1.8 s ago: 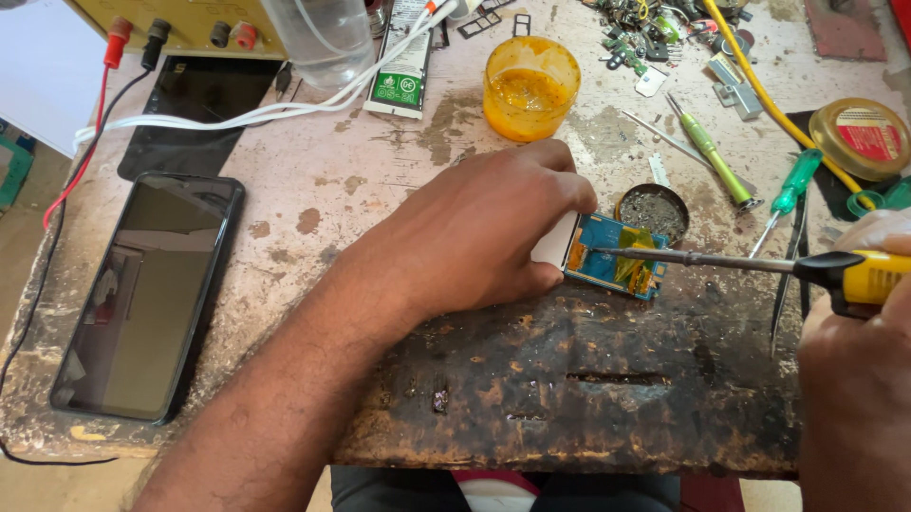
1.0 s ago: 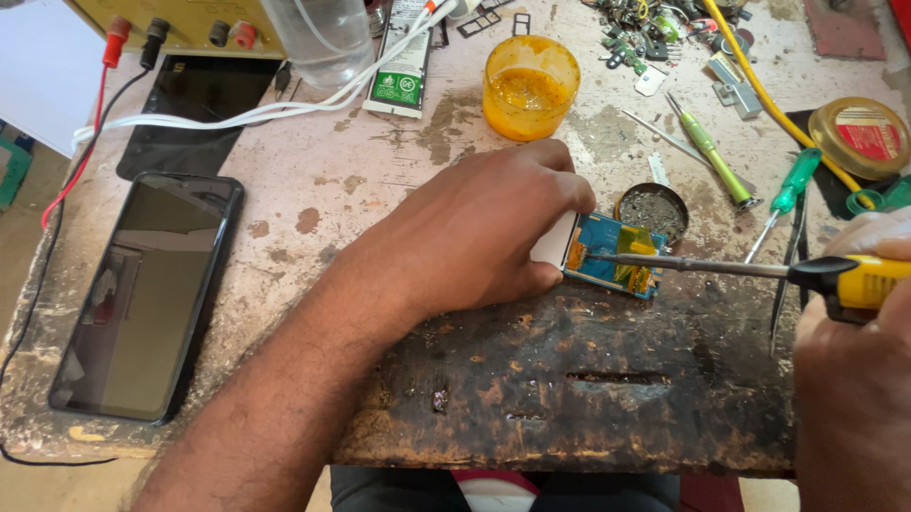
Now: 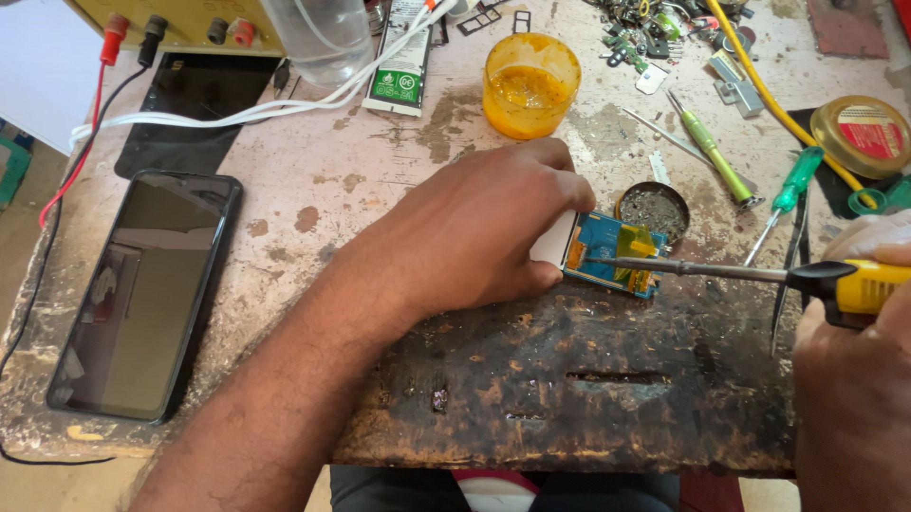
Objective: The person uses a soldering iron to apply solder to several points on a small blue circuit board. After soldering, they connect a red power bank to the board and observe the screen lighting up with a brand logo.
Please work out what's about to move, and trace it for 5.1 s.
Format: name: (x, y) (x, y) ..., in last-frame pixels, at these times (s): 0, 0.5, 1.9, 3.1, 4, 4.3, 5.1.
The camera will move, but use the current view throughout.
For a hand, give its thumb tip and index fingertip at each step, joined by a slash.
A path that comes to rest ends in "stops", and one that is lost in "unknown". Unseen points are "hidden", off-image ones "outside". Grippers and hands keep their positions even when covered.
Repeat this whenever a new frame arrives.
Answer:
right hand: (803, 280)/(838, 272) (803, 278)/(838, 273) (809, 276)/(843, 276) (813, 275)/(846, 281) (815, 276)/(845, 284) (813, 275)/(844, 286) (824, 265)/(849, 286)

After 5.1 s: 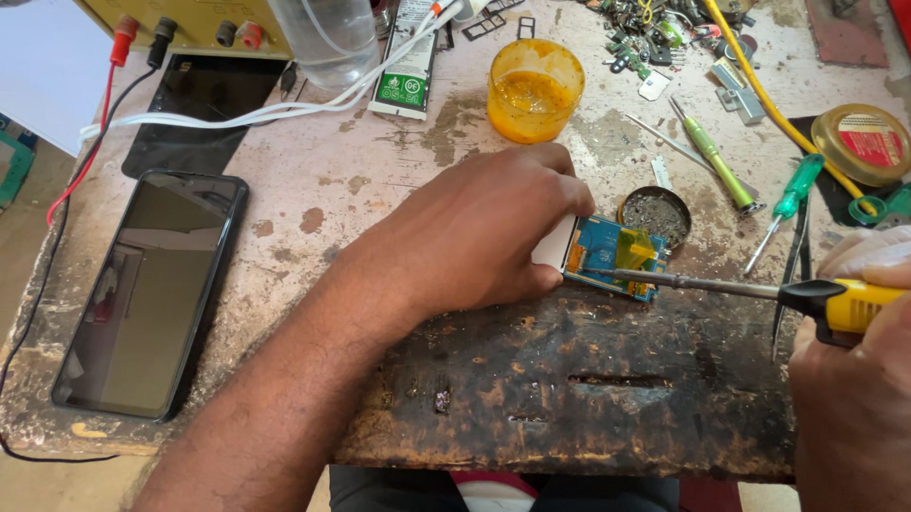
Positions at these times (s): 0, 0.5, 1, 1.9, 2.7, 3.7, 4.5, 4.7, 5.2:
right hand: (824, 272)/(850, 292) (822, 274)/(849, 300) (821, 271)/(850, 297) (817, 276)/(846, 302) (814, 272)/(846, 296) (815, 271)/(850, 294) (806, 279)/(843, 292) (805, 278)/(843, 290) (823, 274)/(841, 296)

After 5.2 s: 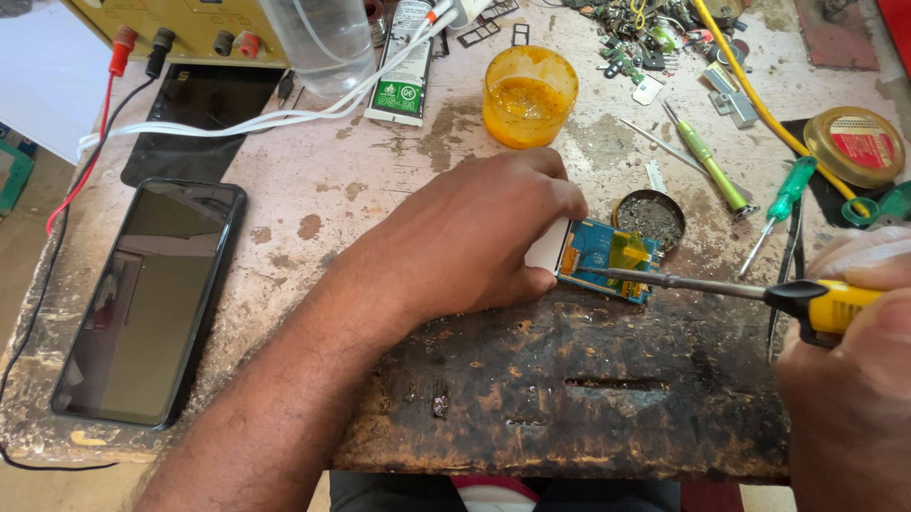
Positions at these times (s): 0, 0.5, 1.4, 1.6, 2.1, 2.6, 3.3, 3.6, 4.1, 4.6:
yellow-handled soldering iron: (789, 296) (785, 295) (792, 292) (789, 292) (784, 290) (781, 287) (791, 285) (789, 285) (790, 281) (814, 284)
right hand: (819, 274)/(837, 297) (875, 293)/(838, 295) (846, 270)/(829, 292) (866, 274)/(835, 296) (854, 285)/(843, 301) (881, 287)/(839, 296) (880, 289)/(837, 293) (880, 293)/(838, 301) (868, 289)/(833, 292) (865, 296)/(831, 297)

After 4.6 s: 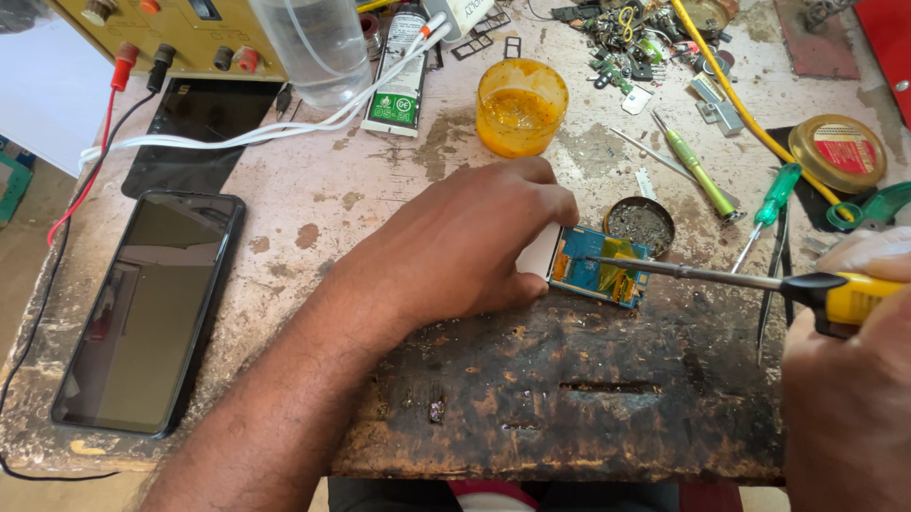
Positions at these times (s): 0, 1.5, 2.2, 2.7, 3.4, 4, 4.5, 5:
yellow-handled soldering iron: (803, 287) hidden outside stops
blue circuit board with attached screen: (596, 266) (605, 258) (614, 224) (598, 207) (584, 233) (579, 225) (594, 230) (587, 224)
left hand: (541, 292)/(568, 225) (554, 290)/(576, 217) (562, 264)/(574, 192) (542, 249)/(548, 175) (537, 267)/(553, 197) (547, 264)/(553, 199) (551, 268)/(562, 195) (549, 270)/(565, 197)
right hand: (854, 298)/(822, 299) outside (739, 178)/(793, 40) (617, 251)/(615, 147) (626, 206)/(635, 111) (561, 363)/(565, 235) (614, 356)/(662, 233) (575, 310)/(573, 237)

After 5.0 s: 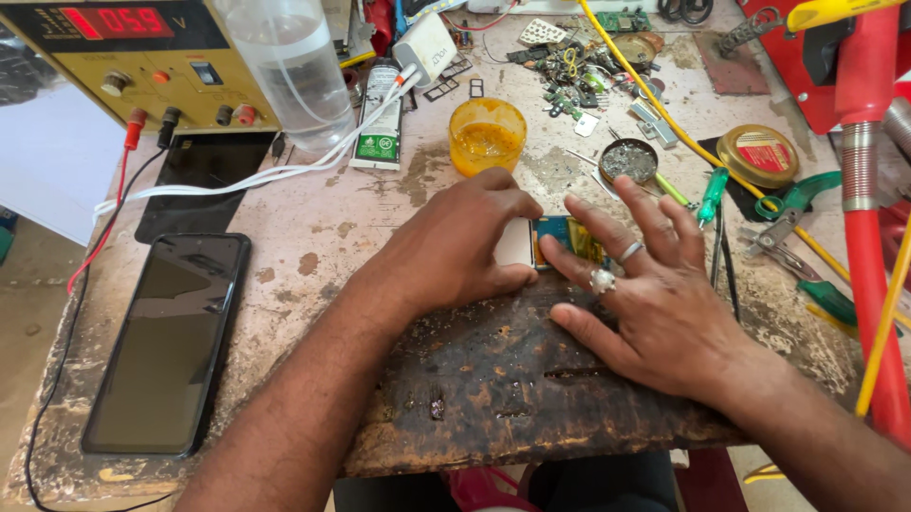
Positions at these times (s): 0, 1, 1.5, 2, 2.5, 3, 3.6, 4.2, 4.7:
blue circuit board with attached screen: (559, 236) (633, 216) (648, 203) (597, 217) (575, 237) (535, 235) (521, 209) (511, 202) (509, 204)
left hand: (530, 281)/(537, 213) (578, 282)/(581, 158) (563, 251)/(552, 124) (576, 295)/(579, 141) (574, 289)/(585, 184) (538, 275)/(531, 196) (537, 246)/(496, 180) (530, 237)/(487, 175) (524, 239)/(484, 177)
right hand: (557, 316)/(548, 248) (665, 196)/(661, 159) (728, 186)/(663, 169) (650, 205)/(609, 190) (642, 215)/(582, 202) (719, 291)/(701, 250) (730, 342)/(715, 326) outside outside

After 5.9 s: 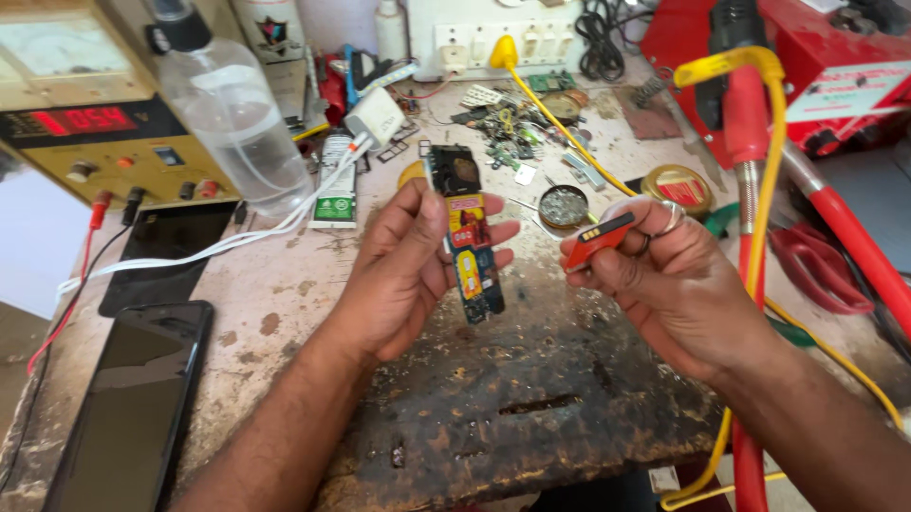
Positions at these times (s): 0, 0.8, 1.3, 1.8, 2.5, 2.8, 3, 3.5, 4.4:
blue circuit board with attached screen: (464, 232) (479, 236) (490, 230) (508, 242) (493, 231) (502, 233) (510, 244) (504, 258) (502, 261)
flat red battery: (598, 242) (519, 221) (538, 219) (528, 216) (486, 227) (496, 207) (503, 211) (494, 220) (495, 222)
left hand: (431, 197)/(466, 200) (438, 197)/(479, 201) (473, 211)/(486, 204) (479, 222)/(505, 207) (446, 216)/(488, 199) (466, 218)/(501, 226) (482, 269)/(509, 219) (483, 305)/(512, 214) (495, 303)/(504, 234)
right hand: (612, 254)/(610, 224) (546, 239)/(540, 202) (553, 220)/(536, 188) (549, 195)/(531, 172) (516, 273)/(502, 214) (517, 237)/(505, 192) (529, 248)/(521, 198) (514, 263)/(513, 202) (516, 261)/(514, 176)

